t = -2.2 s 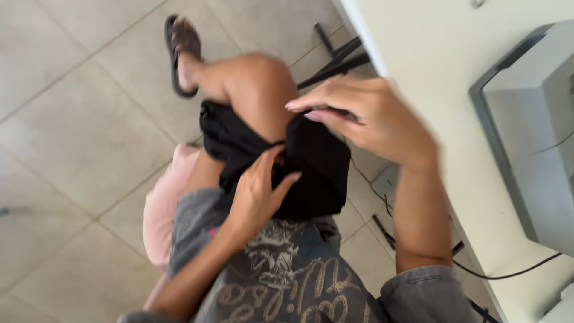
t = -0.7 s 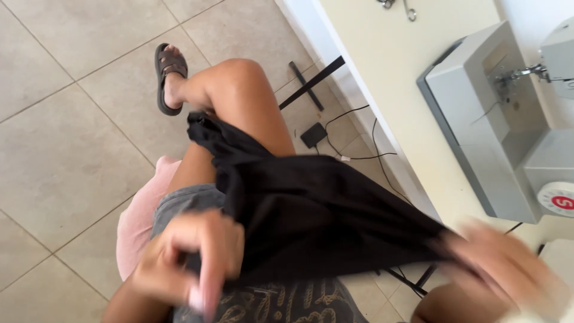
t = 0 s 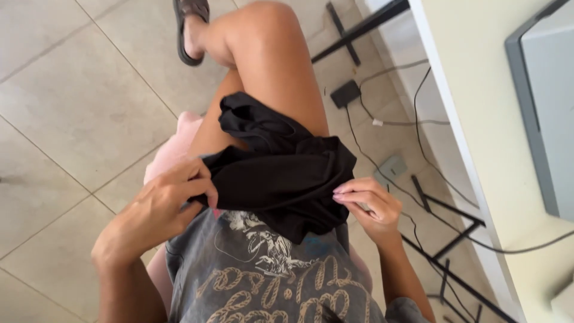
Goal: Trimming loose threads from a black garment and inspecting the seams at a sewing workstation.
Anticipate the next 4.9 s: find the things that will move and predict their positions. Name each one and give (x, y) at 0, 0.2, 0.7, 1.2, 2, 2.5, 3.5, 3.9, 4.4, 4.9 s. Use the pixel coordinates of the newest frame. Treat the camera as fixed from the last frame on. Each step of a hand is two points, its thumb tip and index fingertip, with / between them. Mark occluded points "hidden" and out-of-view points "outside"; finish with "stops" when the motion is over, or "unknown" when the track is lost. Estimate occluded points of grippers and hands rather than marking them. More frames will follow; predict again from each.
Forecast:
black garment: (283, 175) (286, 167) (265, 171) (281, 171) (276, 123) (298, 137) (301, 183) (284, 174) (275, 163) (270, 161)
left hand: (197, 199)/(212, 211) (226, 180)/(235, 179) (204, 135)/(207, 142) (253, 133)/(244, 119) (320, 134)/(325, 132) (300, 145)/(328, 138) (259, 188)/(295, 157) (279, 196)/(294, 200) (286, 198)/(309, 196) (297, 201)/(314, 199)
right hand: (334, 197)/(339, 197) (350, 191)/(356, 195) (314, 169)/(314, 152) (353, 124)/(359, 130) outside (288, 92)/(326, 132) (438, 151)/(429, 153) (369, 140)/(369, 138) (308, 195)/(316, 186) (328, 198)/(317, 169)

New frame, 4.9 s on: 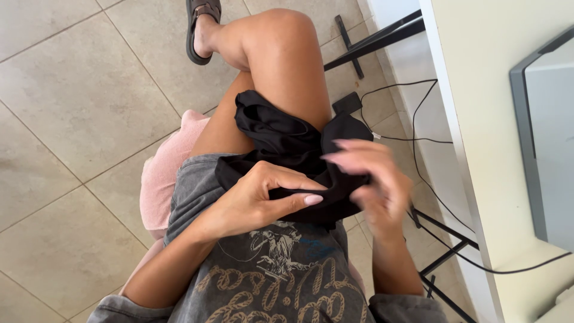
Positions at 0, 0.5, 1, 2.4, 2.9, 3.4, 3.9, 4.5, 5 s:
black garment: (296, 157) (301, 162) (298, 158) (301, 160) (303, 158) (302, 158) (299, 156) (298, 153) (312, 151)
left hand: (321, 197)/(337, 196) (301, 204)/(297, 220) (312, 210)/(321, 216) (313, 214)/(308, 225) (312, 213)/(309, 225) (313, 215)/(306, 226) (321, 200)/(330, 194) (336, 218)/(343, 207) (338, 205)/(342, 197)
right hand: (349, 196)/(338, 169) (357, 203)/(360, 215) (335, 217)/(349, 212) (342, 210)/(345, 206) (348, 200)/(350, 200) (353, 191)/(354, 194) (355, 200)/(344, 196) (364, 193)/(353, 207) (443, 81)/(441, 70)

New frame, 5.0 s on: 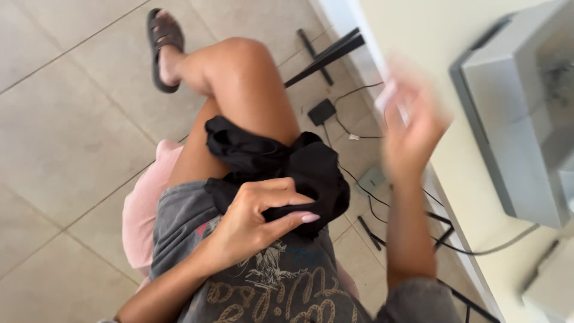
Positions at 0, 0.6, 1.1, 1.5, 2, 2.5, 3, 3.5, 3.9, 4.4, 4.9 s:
black garment: (283, 169) (268, 159) (270, 160) (265, 163) (267, 162) (273, 164) (270, 165) stops
small metal scissors with striped ribbon: hidden (386, 76) (408, 92) (419, 145) (328, 183) (317, 229) (313, 239) (311, 235) (311, 234) (310, 229) (316, 232)
left hand: (314, 217)/(317, 209) (300, 186)/(302, 183) (300, 189)/(302, 187) (296, 187)/(299, 183) (305, 198)/(300, 191) (298, 203)/(306, 201) (292, 192)/(276, 224) (296, 195)/(290, 225) (299, 198)/(300, 222) (304, 197)/(290, 232) (306, 199)/(299, 237)
right hand: (394, 90)/(392, 79) (373, 63)/(392, 32) (396, 79)/(407, 69) (412, 133)/(412, 131) (332, 184)/(325, 174) (320, 222)/(299, 237) (317, 218)/(289, 246) (314, 216)/(299, 226) (314, 216)/(298, 222) (315, 219)/(300, 229) (321, 213)/(308, 233)

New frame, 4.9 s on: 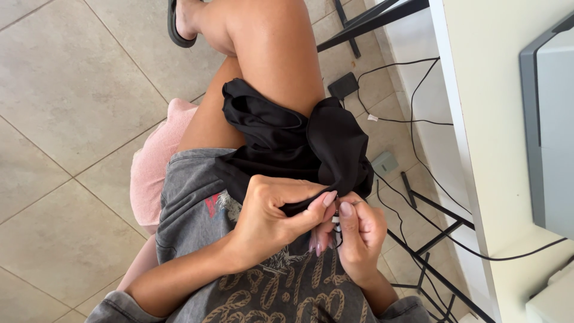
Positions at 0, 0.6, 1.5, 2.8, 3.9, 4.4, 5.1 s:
small metal scissors with striped ribbon: (335, 224) (346, 222) (331, 245) (331, 226) (339, 226) (388, 213) (379, 204)
left hand: (337, 194)/(322, 232) (337, 205)/(339, 202) (331, 195)/(333, 200) (327, 196)/(330, 205) (329, 199)/(330, 210) (331, 198)/(333, 194) (330, 197)/(339, 195)
right hand: (345, 205)/(326, 223) (360, 200)/(342, 226) (354, 217)/(338, 235) (336, 210)/(319, 216) (346, 208)/(326, 222) (353, 206)/(364, 191) (352, 194)/(355, 194)

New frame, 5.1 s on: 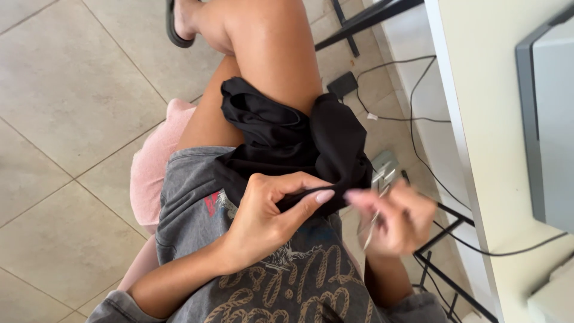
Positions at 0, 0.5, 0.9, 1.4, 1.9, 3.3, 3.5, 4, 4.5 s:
black garment: (294, 145) (295, 145) (295, 146) (289, 137) (286, 135) (321, 158) (318, 158) (301, 145) (298, 140)
small metal scissors with striped ribbon: (378, 202) (367, 179) (425, 113) outside stops
left hand: (330, 195)/(339, 193) (330, 191)/(327, 188) (322, 187)/(324, 191) (322, 164)/(329, 169) (315, 161)/(313, 156) (267, 207)/(252, 205) (241, 200)/(238, 199) (294, 175)/(304, 157) (327, 179)/(333, 188)
right hand: (352, 193)/(355, 193) (364, 157)/(357, 161) outside (332, 167)/(339, 155) (315, 126)/(321, 133) (481, 116)/(473, 139) (478, 106)/(470, 129) (390, 160)/(381, 180) (390, 160)/(378, 185)

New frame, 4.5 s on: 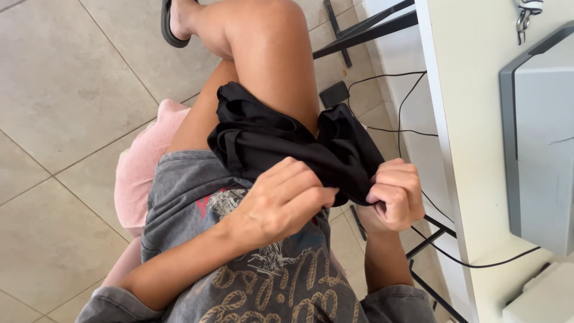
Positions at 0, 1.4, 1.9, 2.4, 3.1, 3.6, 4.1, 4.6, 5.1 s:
black garment: (296, 148) (303, 135) (291, 134) (291, 135) (297, 162) (288, 156) (288, 131) (287, 129) (297, 123)
small metal scissors with striped ribbon: (526, 16) outside (529, 4) (525, 12) (368, 115) (400, 108) (359, 222) (355, 216) (304, 215)
left hand: (324, 188)/(330, 196) (284, 83)/(312, 72) (225, 131)/(234, 111) (238, 132)/(265, 83) (296, 151)/(307, 105) (272, 217)/(304, 195) (281, 193)/(311, 191) (273, 167)/(309, 167) (290, 156)/(283, 166)
right hand: (384, 170)/(371, 194) (523, 19)/outside unknown

